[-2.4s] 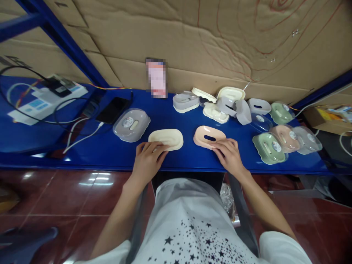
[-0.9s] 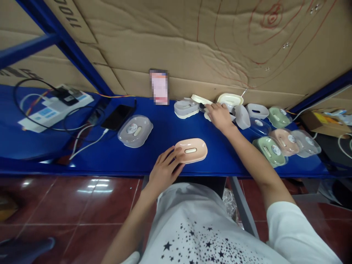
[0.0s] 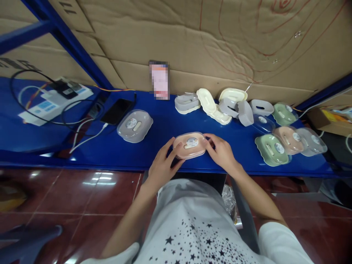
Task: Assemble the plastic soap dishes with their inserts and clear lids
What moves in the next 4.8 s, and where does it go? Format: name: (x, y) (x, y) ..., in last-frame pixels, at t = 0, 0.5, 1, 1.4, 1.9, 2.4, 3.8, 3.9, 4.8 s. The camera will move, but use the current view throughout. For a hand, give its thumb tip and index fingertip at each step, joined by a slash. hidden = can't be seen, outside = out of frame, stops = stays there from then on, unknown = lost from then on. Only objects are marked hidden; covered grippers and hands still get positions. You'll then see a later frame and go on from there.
pink slotted insert: (189, 147) (183, 146) (150, 143) (141, 139) (159, 131) (146, 135) stops
clear lid with sticker: (190, 144) (184, 144) (151, 141) (141, 137) (158, 128) (146, 133) stops
grey lidded soap dish: (135, 126) (135, 126) (135, 126) (127, 121) stops
clear lid with sticker: hidden hidden hidden hidden (213, 137) (176, 136) stops
grey slotted insert: (229, 108) (229, 108) (229, 108) (229, 108) (229, 108) (229, 108) (213, 144) (211, 145) (212, 150)
cream soap dish base: (221, 116) (221, 116) (221, 116) (221, 116) (221, 116) (220, 120) (210, 157) (207, 157) (206, 160)
left hand: (181, 159)/(182, 144) (180, 158)/(175, 144) (153, 155)/(137, 146) (149, 150)/(124, 140) (174, 150)/(171, 138) (165, 152)/(164, 145) (196, 160)/(198, 155) (196, 158)/(197, 150) (183, 154)/(189, 145)
right hand: (204, 141)/(202, 136) (197, 144)/(189, 134) (212, 135)/(215, 120) (216, 130)/(217, 117) (208, 151)/(205, 143) (218, 128)/(215, 123) (228, 155)/(219, 153) (221, 159)/(215, 156) (213, 167)/(206, 159)

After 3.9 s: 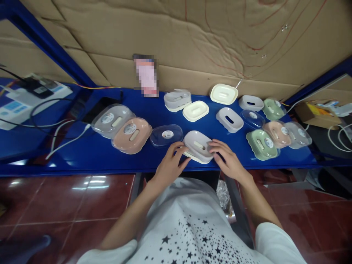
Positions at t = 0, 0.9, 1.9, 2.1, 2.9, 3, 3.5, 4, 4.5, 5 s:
clear lid with sticker: (167, 135) (167, 134) (198, 143) (200, 143) (200, 140) (201, 139) (201, 138) (199, 138) (194, 142) (162, 133)
grey slotted insert: (198, 144) (198, 149) (203, 146) (204, 146) (201, 142) (202, 141) (202, 140) (200, 140) (194, 144) (162, 136)
cream soap dish base: (196, 111) (196, 111) (196, 111) (196, 111) (196, 111) (196, 111) (196, 111) (196, 111) (196, 111) (197, 123)
left hand: (188, 157)/(189, 149) (175, 153)/(181, 143) (195, 156)/(201, 145) (196, 156)/(202, 145) (197, 152)/(204, 140) (198, 152)/(205, 140) (198, 151)/(207, 140) (196, 151)/(204, 139) (191, 153)/(197, 144) (175, 151)/(182, 138)
right hand: (214, 157)/(208, 153) (206, 164)/(198, 157) (209, 160)/(209, 145) (210, 159)/(210, 144) (210, 156)/(210, 142) (211, 155)/(211, 141) (210, 154)/(213, 142) (212, 155)/(211, 141) (209, 157)/(207, 140) (195, 139)/(189, 130)

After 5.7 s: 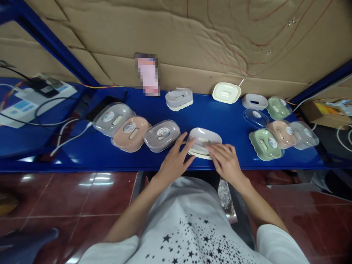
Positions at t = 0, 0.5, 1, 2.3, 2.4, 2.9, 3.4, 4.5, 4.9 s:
grey slotted insert: (205, 140) (201, 145) (202, 146) (197, 146) (196, 146) (224, 116) (234, 115) stops
clear lid with sticker: (256, 117) (256, 117) (258, 118) (198, 143) (197, 143) (225, 114) (234, 112) stops
grey slotted insert: (255, 102) (255, 102) (255, 102) (255, 102) (255, 102) (255, 102) (251, 104) (201, 134) (199, 142)
cream soap dish base: (227, 92) (227, 92) (227, 92) (227, 92) (227, 92) (227, 92) (227, 92) (225, 92) (223, 109)
left hand: (194, 155)/(196, 139) (193, 156)/(197, 149) (193, 155)/(197, 148) (192, 153)/(185, 133) (191, 153)/(185, 133) (191, 154)/(193, 139) (192, 155)/(196, 145) (195, 157)/(198, 143) (192, 154)/(193, 150)
right hand: (213, 155)/(203, 145) (210, 162)/(200, 154) (233, 120)/(243, 111) (207, 155)/(200, 139) (206, 155)/(199, 138) (227, 123)/(232, 109) (244, 105)/(246, 99) (230, 89)/(240, 86) (238, 114)/(236, 110)

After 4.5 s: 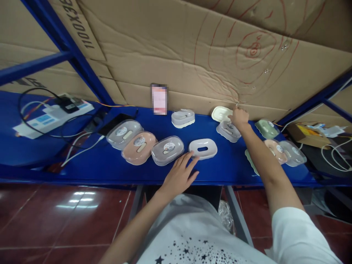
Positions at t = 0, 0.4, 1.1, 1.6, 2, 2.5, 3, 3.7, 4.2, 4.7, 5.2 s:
grey slotted insert: (202, 149) (201, 156) (201, 152) (202, 166) (201, 163) (199, 159) (197, 162) (198, 163) (197, 164) (197, 164) (230, 139)
cream soap dish base: (222, 114) (220, 128) (203, 171) (208, 179) (204, 175) hidden hidden hidden hidden hidden hidden
clear lid with sticker: hidden (220, 120) (220, 120) (220, 120) (220, 120) (220, 120) (206, 120) (198, 161) (198, 161) (198, 162) (230, 137)
left hand: (197, 171)/(200, 157) (194, 168)/(195, 163) (194, 166)/(196, 160) (201, 184)/(201, 174) (200, 181)/(203, 171) (196, 176)/(200, 167) (194, 175)/(193, 168) (194, 175)/(194, 159) (194, 176)/(194, 159) (193, 177)/(193, 159) (192, 173)/(194, 160)
right hand: (226, 112)/(234, 109) (234, 132)/(232, 129) (213, 173)/(214, 157) (214, 171)/(213, 154) (214, 172)/(210, 160) (220, 143)/(217, 136) (212, 124)/(209, 123) (210, 169)/(206, 155) (202, 177)/(200, 158) (200, 177)/(198, 160) (213, 140)/(210, 128)

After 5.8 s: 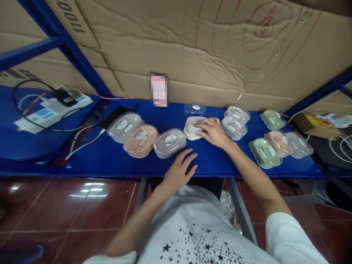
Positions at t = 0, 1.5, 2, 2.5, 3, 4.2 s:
grey slotted insert: (195, 125) (204, 150) (201, 152) (202, 153) (206, 158) (201, 154)
cream soap dish base: (193, 135) (201, 162) (199, 164) (204, 164) hidden hidden
clear lid with sticker: (195, 109) (195, 109) (195, 109) (194, 111) (212, 137) (201, 152)
left hand: (194, 165)/(198, 154) (196, 165)/(197, 151) (196, 165)/(198, 160) (195, 165)/(197, 160) (196, 167)/(199, 160) (194, 163)/(193, 148)
right hand: (196, 132)/(194, 126) (207, 164)/(201, 154) (206, 169)/(196, 161) (197, 121)/(197, 109) (214, 146)/(212, 136) (204, 168)/(197, 154)

